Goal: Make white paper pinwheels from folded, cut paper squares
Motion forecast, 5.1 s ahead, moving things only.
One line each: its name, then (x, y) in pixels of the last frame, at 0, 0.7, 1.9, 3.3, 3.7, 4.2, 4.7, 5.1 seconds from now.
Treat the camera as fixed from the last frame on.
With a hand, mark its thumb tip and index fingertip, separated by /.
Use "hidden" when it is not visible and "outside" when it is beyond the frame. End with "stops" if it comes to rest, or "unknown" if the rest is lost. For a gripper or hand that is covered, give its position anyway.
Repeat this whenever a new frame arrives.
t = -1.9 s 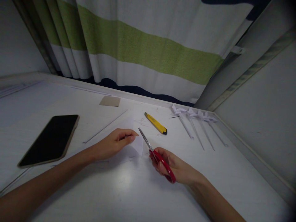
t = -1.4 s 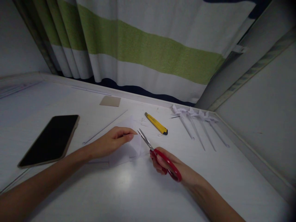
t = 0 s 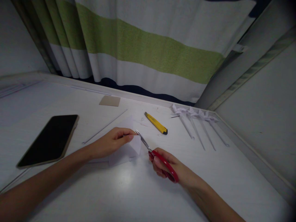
red-handled scissors: (154, 153) (152, 149) (159, 146) stops
creased white paper square: (136, 144) (142, 138) (146, 152) (149, 147) (146, 151) (143, 146) (143, 148) (146, 145)
left hand: (136, 137)/(141, 141) (138, 139)/(139, 141) (143, 154)/(149, 155) (142, 154)/(149, 143) (146, 164)/(149, 145) (140, 136)/(143, 148) (139, 138)/(132, 151) (142, 142)/(137, 151)
right hand: (153, 158)/(152, 162) (154, 153)/(155, 145) (155, 153)/(151, 146) (152, 149)/(153, 155) (149, 155)/(155, 160) (149, 157)/(156, 162) (148, 159)/(152, 166) (150, 155)/(154, 161)

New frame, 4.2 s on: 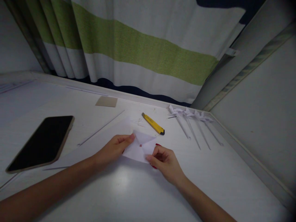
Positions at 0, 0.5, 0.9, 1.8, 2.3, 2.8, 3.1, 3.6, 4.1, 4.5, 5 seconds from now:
red-handled scissors: (156, 146) (156, 146) (156, 146) (149, 149) (150, 148) (157, 146) (150, 157) (146, 161) stops
creased white paper square: (141, 147) (140, 148) (143, 145) (136, 138) (134, 135) (124, 119) (122, 119) (125, 123) (128, 126) stops
left hand: (137, 137)/(140, 148) (137, 139)/(129, 152) (139, 143)/(135, 152) (137, 137)/(137, 146) (135, 134)/(134, 141) (123, 120)/(123, 127) (120, 121)/(117, 130) (124, 125)/(120, 134) (126, 128)/(122, 139) (126, 128)/(121, 141) (126, 128)/(122, 143)
right hand: (146, 157)/(153, 162) (145, 160)/(149, 166) (147, 156)/(151, 162) (151, 157)/(155, 155) (156, 154)/(157, 153) (157, 157)/(151, 151) (151, 162)/(145, 166) (147, 167)/(144, 174) stops

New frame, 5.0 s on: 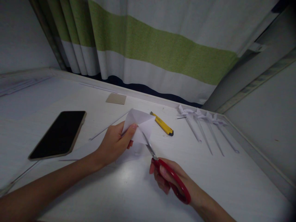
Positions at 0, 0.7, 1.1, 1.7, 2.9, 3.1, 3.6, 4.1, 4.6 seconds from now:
left hand: (137, 127)/(132, 141) (136, 127)/(132, 142) (136, 127)/(132, 142) (136, 127)/(132, 142) (134, 124)/(131, 142) (133, 123)/(131, 142) (135, 126)/(130, 144) (138, 129)/(132, 147) (139, 130)/(132, 149)
right hand: (158, 166)/(153, 176) (159, 167)/(153, 176) (158, 166)/(153, 175) (159, 165)/(155, 176) (159, 164)/(161, 177) (159, 164)/(162, 178) (159, 166)/(162, 178) (158, 168)/(159, 178) (157, 166)/(162, 179)

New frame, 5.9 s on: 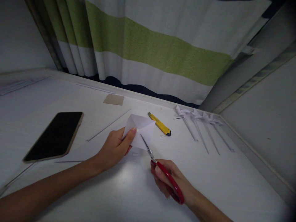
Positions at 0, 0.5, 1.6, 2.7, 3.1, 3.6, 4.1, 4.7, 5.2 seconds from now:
red-handled scissors: (156, 163) (156, 165) (174, 147) (166, 154) (154, 165) stops
creased white paper square: (138, 129) (138, 129) (153, 144) (145, 135) (134, 121) (137, 126) stops
left hand: (137, 131)/(130, 150) (135, 130)/(129, 146) (149, 154)/(146, 160) (144, 147)/(143, 165) (135, 136)/(135, 154) (139, 141)/(140, 159) (139, 139)/(137, 160) (139, 140)/(139, 159) (139, 140)/(141, 159)
right hand: (154, 168)/(159, 180) (154, 170)/(159, 183) (161, 151)/(165, 150) (161, 157)/(157, 162) (150, 170)/(150, 178) (149, 172)/(147, 180) stops

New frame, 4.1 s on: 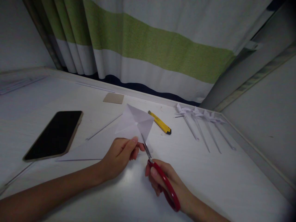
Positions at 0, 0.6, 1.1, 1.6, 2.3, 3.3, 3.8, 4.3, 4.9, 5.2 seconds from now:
creased white paper square: (136, 123) (136, 124) (136, 124) (136, 124) (136, 125) (137, 125) (136, 125) (136, 125) (136, 126) (133, 129)
left hand: (138, 138)/(136, 159) (138, 139)/(139, 158) (138, 139)/(140, 158) (138, 139)/(141, 157) (138, 140)/(141, 157) (138, 139)/(140, 159) (138, 140)/(139, 160) (138, 140)/(138, 159) (139, 141)/(134, 162) (135, 143)/(135, 160)
right hand: (149, 170)/(147, 178) (150, 169)/(147, 179) (149, 169)/(146, 178) (150, 168)/(147, 178) (149, 168)/(152, 181) (150, 171)/(155, 182) (150, 170)/(156, 183) (151, 171)/(154, 182) (151, 169)/(155, 184) (149, 174)/(153, 185)

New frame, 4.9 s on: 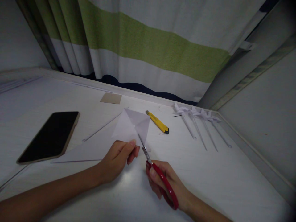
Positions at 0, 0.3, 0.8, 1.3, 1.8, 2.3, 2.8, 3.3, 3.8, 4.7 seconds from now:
red-handled scissors: (152, 164) (150, 166) (150, 169) (149, 170) (150, 169) (150, 169) (150, 169) (150, 169) (149, 167) (177, 142)
creased white paper square: (134, 126) (130, 129) (129, 131) (129, 131) (131, 133) (131, 133) (131, 133) (133, 134) (129, 130) (153, 142)
left hand: (136, 141)/(132, 161) (132, 143)/(133, 160) (131, 141)/(126, 161) (130, 141)/(123, 162) (131, 143)/(123, 162) (132, 143)/(122, 163) (132, 144)/(122, 164) (133, 145)/(123, 165) (131, 140)/(121, 158) (147, 169)/(136, 168)
right hand: (148, 169)/(153, 183) (147, 173)/(151, 184) (145, 176)/(153, 187) (145, 179)/(149, 187) (148, 177)/(151, 187) (147, 179)/(151, 188) (146, 178)/(152, 188) (147, 177)/(152, 187) (144, 174)/(150, 183) (161, 149)/(166, 149)

